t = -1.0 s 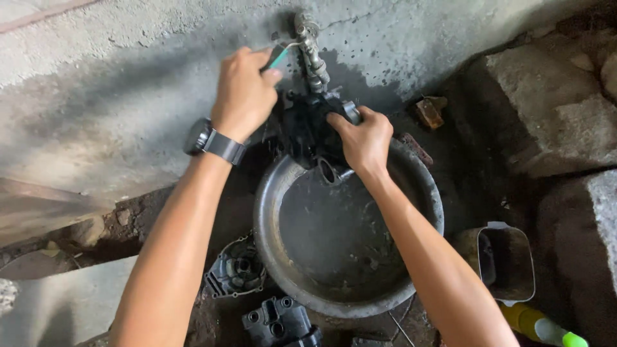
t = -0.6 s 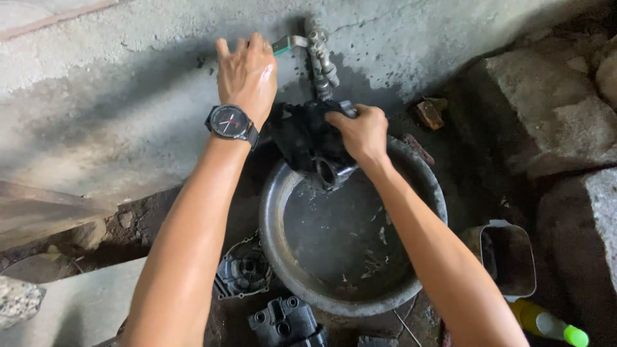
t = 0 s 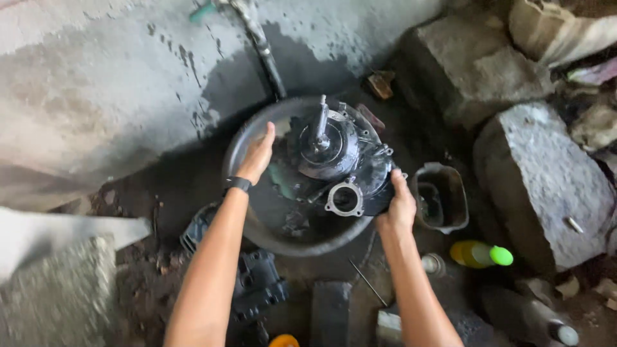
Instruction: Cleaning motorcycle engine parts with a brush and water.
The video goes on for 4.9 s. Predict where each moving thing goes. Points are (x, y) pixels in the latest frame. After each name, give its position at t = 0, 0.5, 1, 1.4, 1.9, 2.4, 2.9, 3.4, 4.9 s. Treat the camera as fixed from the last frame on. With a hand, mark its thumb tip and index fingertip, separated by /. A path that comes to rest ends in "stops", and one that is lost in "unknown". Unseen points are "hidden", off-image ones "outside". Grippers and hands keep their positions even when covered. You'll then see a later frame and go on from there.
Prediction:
large black engine clutch cover: (339, 159) (337, 240) (347, 285) (341, 312) (355, 340) outside (353, 338) (342, 341) (333, 336)
left hand: (272, 127)/(274, 148) (326, 264)/(318, 252) outside outside outside outside outside outside outside/(274, 340)
right hand: (395, 172)/(386, 168) (380, 222)/(359, 214) (392, 224)/(368, 224) (383, 279)/(364, 272) outside/(415, 339) outside outside outside (396, 333)/(383, 310)

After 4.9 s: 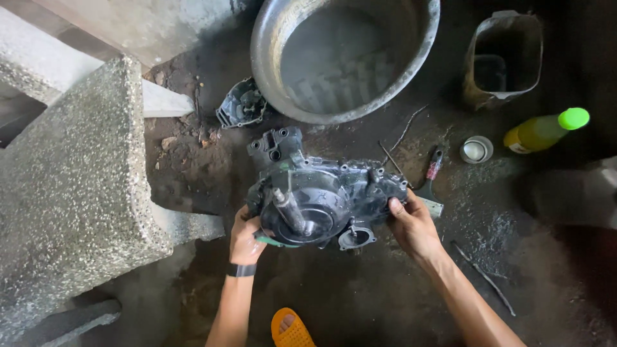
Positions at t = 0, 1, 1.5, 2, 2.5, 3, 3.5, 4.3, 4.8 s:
large black engine clutch cover: (326, 202) (320, 197) (322, 195) (322, 191) (327, 190) (331, 191) (334, 190) (345, 221) (347, 202)
left hand: (260, 219)/(269, 203) (254, 199)/(264, 194) (254, 193)/(266, 187) (249, 189)/(261, 184) (257, 188)/(265, 183) (264, 191)/(271, 183) (268, 193)/(271, 189) (287, 217)/(296, 217) (293, 203)/(295, 220)
right hand: (393, 199)/(384, 183) (378, 218)/(382, 189) (381, 218)/(381, 195) (394, 219)/(385, 193) (398, 212)/(390, 193) (400, 210)/(392, 193) (395, 208)/(391, 194) (390, 228)/(391, 225) (388, 201)/(391, 197)

